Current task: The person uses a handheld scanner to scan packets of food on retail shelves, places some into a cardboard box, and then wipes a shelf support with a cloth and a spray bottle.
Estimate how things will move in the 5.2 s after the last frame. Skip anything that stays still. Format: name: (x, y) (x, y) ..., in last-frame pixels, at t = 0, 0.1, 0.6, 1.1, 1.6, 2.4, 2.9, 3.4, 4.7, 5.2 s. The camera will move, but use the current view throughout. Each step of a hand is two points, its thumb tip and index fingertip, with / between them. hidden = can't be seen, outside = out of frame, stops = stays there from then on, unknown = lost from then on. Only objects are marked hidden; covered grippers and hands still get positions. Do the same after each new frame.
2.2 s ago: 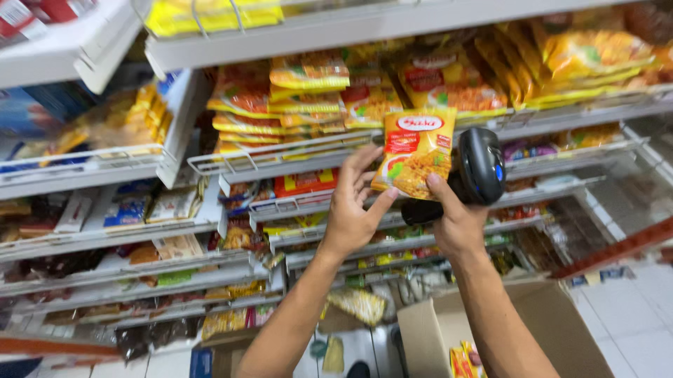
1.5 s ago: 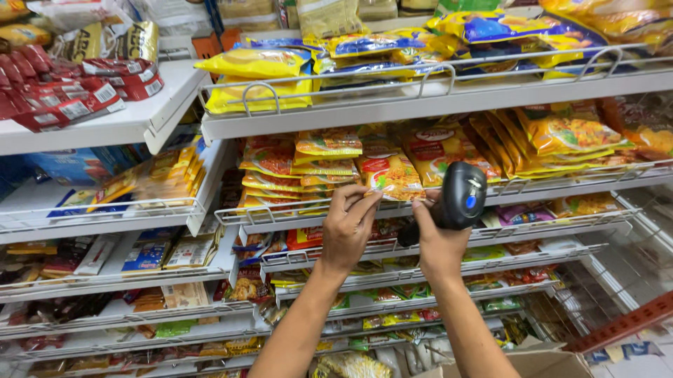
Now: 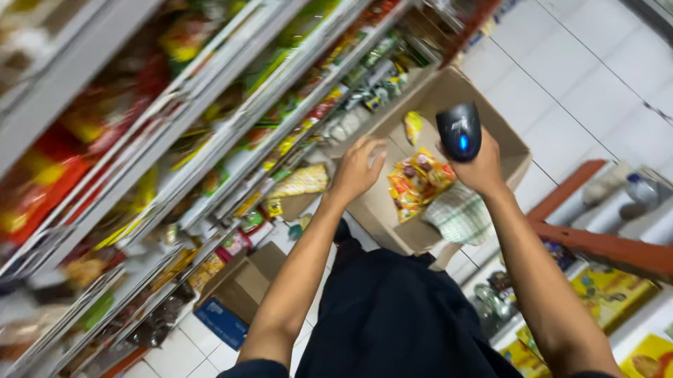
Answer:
black handheld barcode scanner: (460, 131) (465, 153) (447, 177) (446, 165) (440, 165) (456, 172) (456, 210) (492, 219) (481, 192) (464, 183)
yellow and green Sasa packet: (413, 126) (413, 126) (413, 126) (413, 126) (412, 124) (429, 168) (413, 211) (423, 228) (429, 236) (412, 216)
left hand: (383, 155)/(384, 144) (389, 167)/(390, 155) (409, 166)/(406, 159) (411, 152)/(405, 138) (411, 142)/(409, 145) (406, 195)/(410, 161) (400, 206)/(403, 194) (397, 192)/(410, 189) (424, 214)/(421, 207) (410, 196)/(412, 196)
right hand: (441, 147)/(458, 135) (457, 165)/(468, 145) (456, 188)/(451, 160) (450, 176)/(451, 142) (446, 179)/(449, 147) (433, 182)/(442, 165) (425, 228)/(435, 208) (452, 237)/(461, 216) (456, 215)/(460, 195) (430, 203)/(442, 186)

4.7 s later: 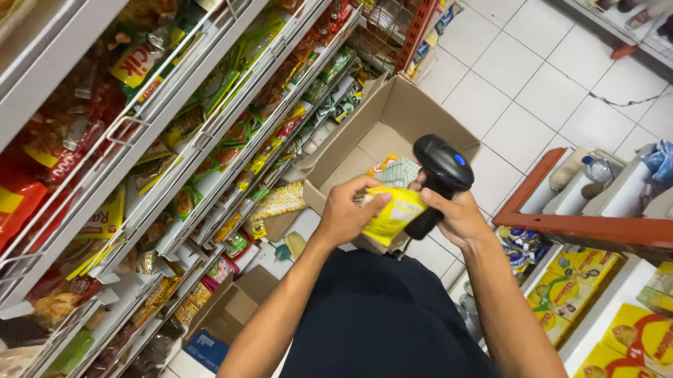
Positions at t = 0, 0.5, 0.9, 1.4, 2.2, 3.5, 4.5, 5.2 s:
black handheld barcode scanner: (442, 168) (428, 164) (428, 160) (390, 198) (395, 132) (126, 162) outside outside
yellow and green Sasa packet: (392, 213) (378, 200) (376, 186) (356, 173) (359, 170) (58, 200) outside outside
left hand: (389, 196)/(388, 191) (377, 183)/(381, 184) (367, 172)/(372, 174) (340, 163)/(348, 164) (333, 206)/(312, 182) outside outside outside
right hand: (422, 194)/(423, 175) (399, 188)/(408, 170) (400, 175)/(406, 168) (378, 219)/(384, 207) (373, 166)/(378, 148) (106, 227)/(97, 186) outside outside

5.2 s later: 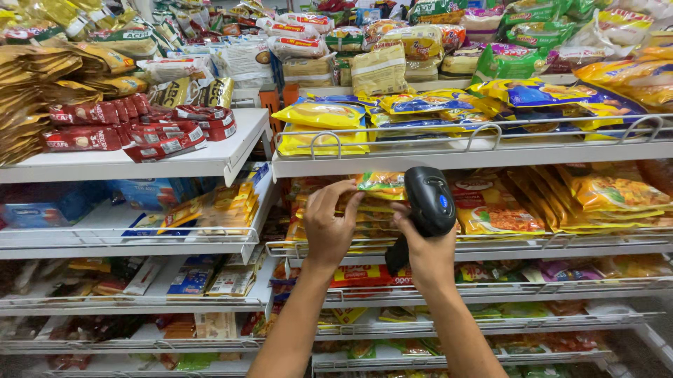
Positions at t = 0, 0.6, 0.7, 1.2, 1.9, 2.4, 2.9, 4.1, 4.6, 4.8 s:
black handheld barcode scanner: (429, 203) (416, 206) (415, 206) (422, 213) (428, 204) (421, 202) (412, 202) (441, 266) outside outside
left hand: (362, 193)/(353, 186) (356, 191)/(347, 185) (357, 191)/(348, 185) (354, 193)/(347, 186) (365, 196)/(364, 190) (358, 189)/(359, 179) (354, 189)/(354, 181) (396, 254)/(395, 245) outside/(529, 377) outside
right hand: (398, 216)/(408, 195) (387, 223)/(395, 205) (386, 222)/(396, 204) (392, 228)/(401, 216) (395, 220)/(406, 193) (390, 216)/(401, 194) (382, 217)/(384, 204) (413, 274)/(421, 255) outside outside

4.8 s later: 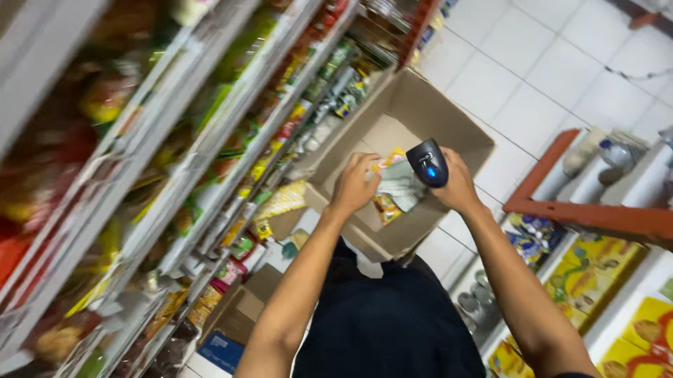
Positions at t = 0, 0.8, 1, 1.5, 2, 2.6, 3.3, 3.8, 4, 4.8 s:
black handheld barcode scanner: (428, 164) (441, 156) (442, 139) (362, 154) (441, 151) (443, 152) (425, 152) (391, 170) (373, 177) (370, 183)
orange and red Sasa packet: hidden hidden hidden hidden hidden (407, 181) (393, 198) (365, 231) (351, 239) (309, 227)
green and white checked cloth: (401, 185) (404, 174) (402, 158) (325, 147) (325, 161) (325, 161) (325, 161) (325, 161) (325, 161) (340, 207)
left hand: (378, 173)/(377, 157) (395, 174)/(396, 175) (388, 147)/(395, 143) (296, 144)/(282, 131) (398, 157)/(396, 159) (405, 193)/(405, 187) (396, 200)/(384, 182) (368, 226)/(367, 216) (352, 235)/(351, 223) (293, 221)/(309, 205)
right hand: (415, 176)/(429, 154) (454, 162)/(445, 141) (449, 153)/(445, 127) (357, 171)/(359, 163) (456, 159)/(446, 140) (451, 162)/(448, 142) (401, 173)/(409, 161) (376, 196)/(381, 186) (358, 198)/(364, 193) (352, 213)/(360, 199)

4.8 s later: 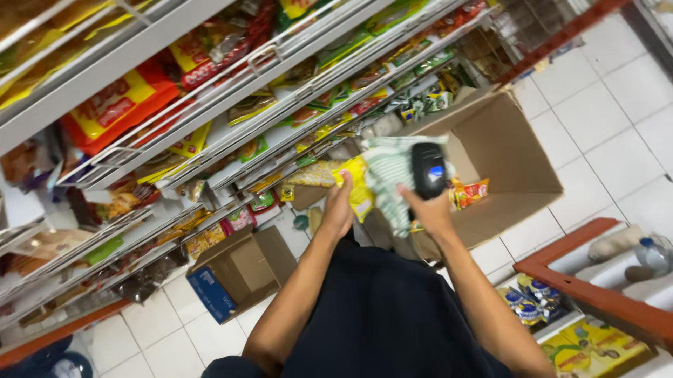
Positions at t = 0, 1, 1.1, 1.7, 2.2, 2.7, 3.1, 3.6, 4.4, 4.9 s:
black handheld barcode scanner: (428, 170) (416, 198) (401, 208) (382, 197) (383, 166) (401, 167) (414, 170) (425, 168) (414, 214) (402, 227)
orange and red Sasa packet: (354, 186) (377, 199) (368, 195) (354, 205) (326, 195) (351, 182) (372, 174) (366, 178) (362, 163) (342, 177)
green and white checked cloth: (395, 176) (397, 223) (399, 207) (384, 225) (389, 169) stops
left hand: (345, 173)/(362, 168) (378, 173)/(392, 170) (375, 173)/(385, 170) (350, 189)/(363, 182) (308, 188)/(324, 181) (327, 176)/(344, 169) (365, 173)/(350, 159) (361, 176)/(375, 170) (366, 176)/(355, 160) (337, 183)/(336, 173)
right hand: (400, 188)/(411, 181) (395, 220)/(405, 194) (386, 230)/(393, 207) (375, 213)/(382, 192) (379, 185)/(385, 171) (382, 186)/(387, 176) (384, 189)/(397, 178) (396, 187)/(404, 178) (409, 238)/(413, 223) (401, 254)/(402, 239)

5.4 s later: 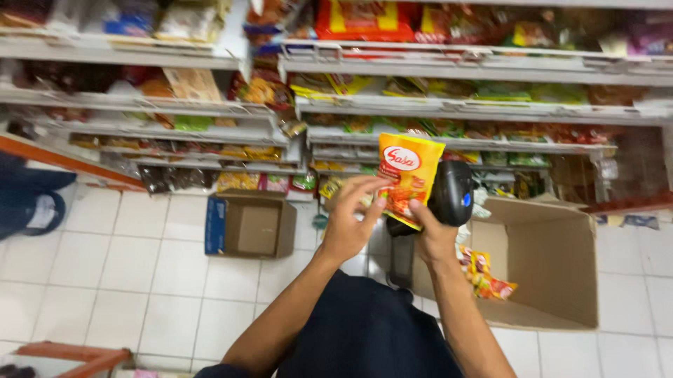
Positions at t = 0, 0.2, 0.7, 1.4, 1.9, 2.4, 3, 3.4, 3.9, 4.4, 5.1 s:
black handheld barcode scanner: (450, 193) (420, 160) (404, 33) outside outside outside (509, 219) (532, 308) (500, 298) (497, 294) (554, 296)
orange and red Sasa packet: (407, 176) (360, 157) outside outside outside outside hidden hidden hidden hidden hidden
left hand: (379, 202)/(381, 183) (337, 179)/(336, 161) (236, 20)/outside outside outside outside (463, 209)/(475, 200) (467, 274)/(467, 269) (449, 267)/(449, 268) (454, 280)/(453, 274) (494, 258)/(493, 255)
right hand: (409, 204)/(423, 178) (381, 182)/(391, 147) (333, 59)/(362, 30) outside outside outside (479, 212)/(493, 206) (513, 299)/(529, 299) (498, 306)/(508, 283) (494, 298)/(506, 278) (534, 287)/(537, 286)

